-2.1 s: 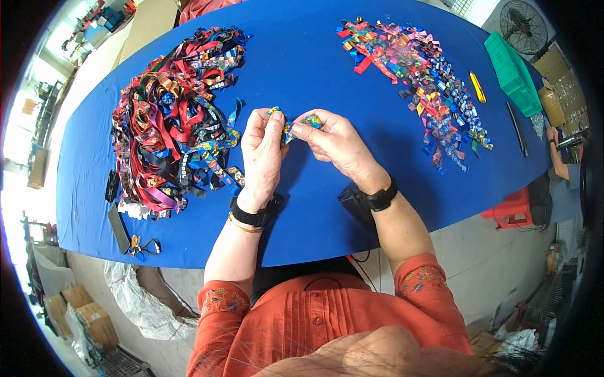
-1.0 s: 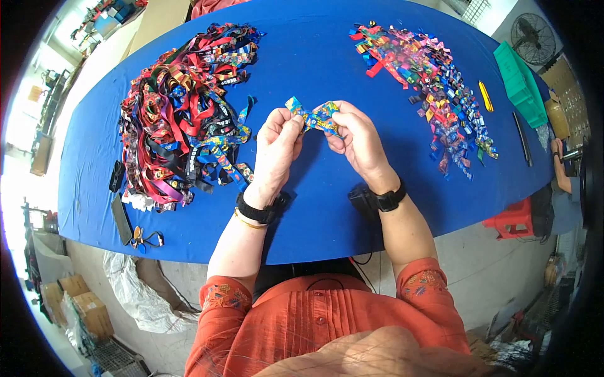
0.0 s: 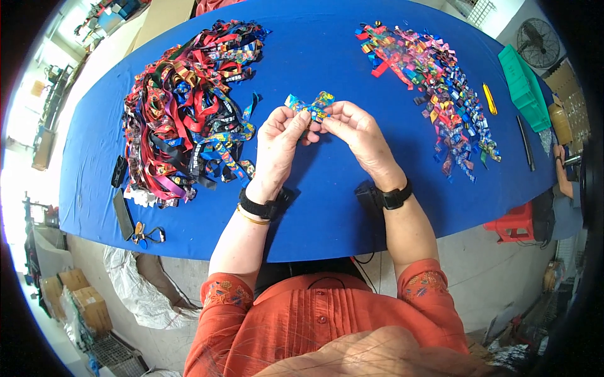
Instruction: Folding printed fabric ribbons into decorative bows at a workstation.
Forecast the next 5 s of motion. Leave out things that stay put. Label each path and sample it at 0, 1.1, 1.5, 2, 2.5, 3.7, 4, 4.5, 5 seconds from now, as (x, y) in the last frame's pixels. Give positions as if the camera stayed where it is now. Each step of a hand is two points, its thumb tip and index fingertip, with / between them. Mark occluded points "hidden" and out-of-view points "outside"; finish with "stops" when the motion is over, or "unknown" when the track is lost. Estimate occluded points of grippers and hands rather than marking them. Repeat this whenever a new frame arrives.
blue and yellow printed ribbon bow: (311, 108) (318, 118) (321, 121) (326, 122) (326, 122) (331, 102) (314, 109) (300, 116) (300, 118)
left hand: (305, 114)/(307, 115) (311, 116)/(317, 119) (315, 119)/(316, 123) (319, 121)/(317, 129) (321, 122)/(319, 130) (351, 169)/(347, 152) (432, 286)/(440, 272) (438, 272)/(432, 262) (435, 285)/(441, 278)
right hand: (327, 116)/(323, 113) (338, 113)/(329, 107) (334, 117)/(325, 105) (340, 117)/(328, 100) (341, 112)/(332, 107) (334, 105)/(332, 104) (317, 114)/(316, 111) (301, 121)/(302, 119) (300, 121)/(302, 118)

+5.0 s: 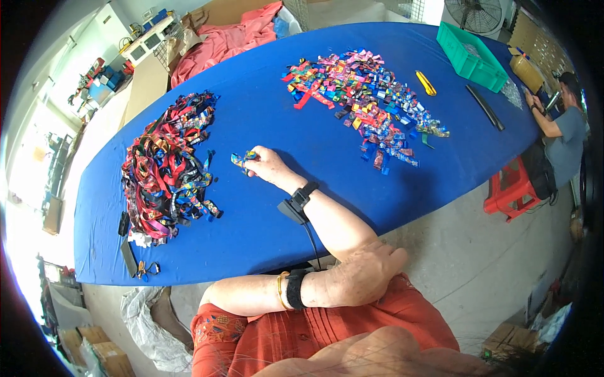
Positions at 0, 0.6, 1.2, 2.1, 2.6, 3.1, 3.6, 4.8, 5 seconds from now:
blue and yellow printed ribbon bow: (243, 161) (246, 162) (247, 162) (247, 161) (247, 161) (247, 161) (249, 160) (247, 146) (248, 146)
left hand: (387, 277)/(390, 268) (409, 278)/(399, 268) (410, 288)/(401, 274) (407, 293)/(397, 279) (406, 295)/(400, 277) (403, 294)/(396, 277) (401, 296)/(397, 276) (239, 151)/(244, 149) (242, 150)/(242, 151)
right hand: (243, 164)/(246, 161) (247, 164)/(250, 162) (249, 164)/(251, 162) (249, 164)/(253, 163) (248, 164)/(252, 164) (249, 163)/(251, 162) (249, 162)/(251, 161) (253, 145)/(252, 149) (255, 148)/(252, 147)

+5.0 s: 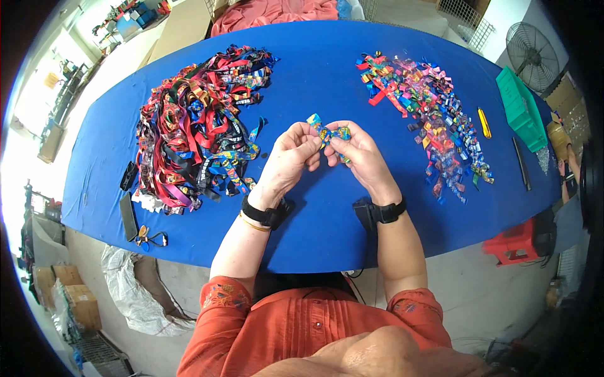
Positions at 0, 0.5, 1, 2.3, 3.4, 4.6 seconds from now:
blue and yellow printed ribbon bow: (326, 133) (315, 136) (313, 137) (310, 144) stops
left hand: (319, 136)/(317, 135) (302, 134)/(312, 131) (294, 131)/(304, 124) (295, 138)/(297, 135) (294, 134)/(300, 139) (291, 133)/(299, 144)
right hand: (335, 137)/(328, 134) (334, 136)/(325, 133) (333, 135)/(323, 132) (322, 136)/(311, 133) (324, 136)/(313, 136) (327, 138)/(322, 137)

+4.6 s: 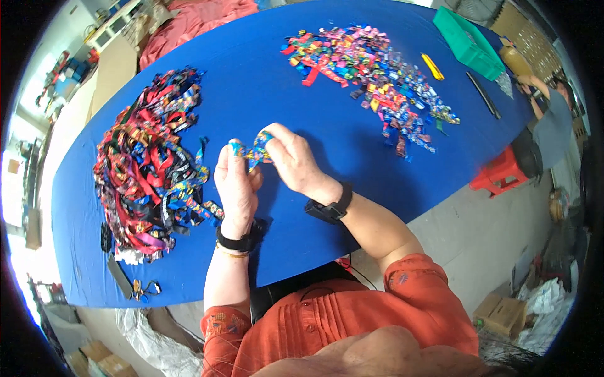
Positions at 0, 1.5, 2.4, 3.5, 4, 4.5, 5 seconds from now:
blue and yellow printed ribbon bow: (255, 153) (269, 148) (269, 151) (270, 150) (266, 147) (263, 142) (267, 142)
left hand: (231, 144)/(242, 153) (249, 149)/(268, 143) (243, 151)/(264, 143) (242, 154)/(265, 147) (247, 150)/(266, 144) (240, 150)/(263, 145) (265, 146)/(270, 149)
right hand: (268, 137)/(264, 137) (279, 133)/(268, 133) (277, 133)/(265, 131) (281, 134)/(268, 133) (274, 129)/(267, 132) (276, 128)/(277, 135) (279, 129)/(279, 135)

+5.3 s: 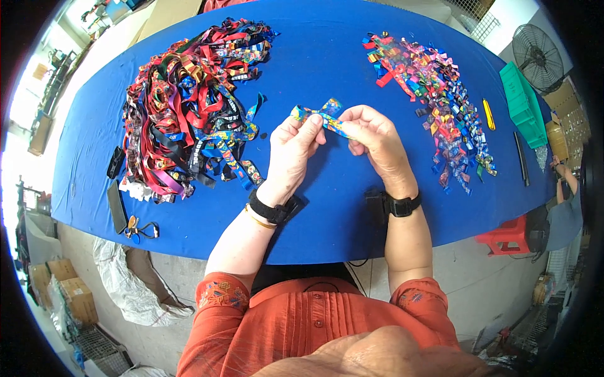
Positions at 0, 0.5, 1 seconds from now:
blue and yellow printed ribbon bow: (322, 116) (328, 115) (354, 105)
left hand: (316, 116)/(320, 122) (321, 118)/(327, 120) (337, 134)/(335, 120)
right hand: (345, 121)/(345, 125) (333, 130)/(328, 127) (362, 109)/(357, 110)

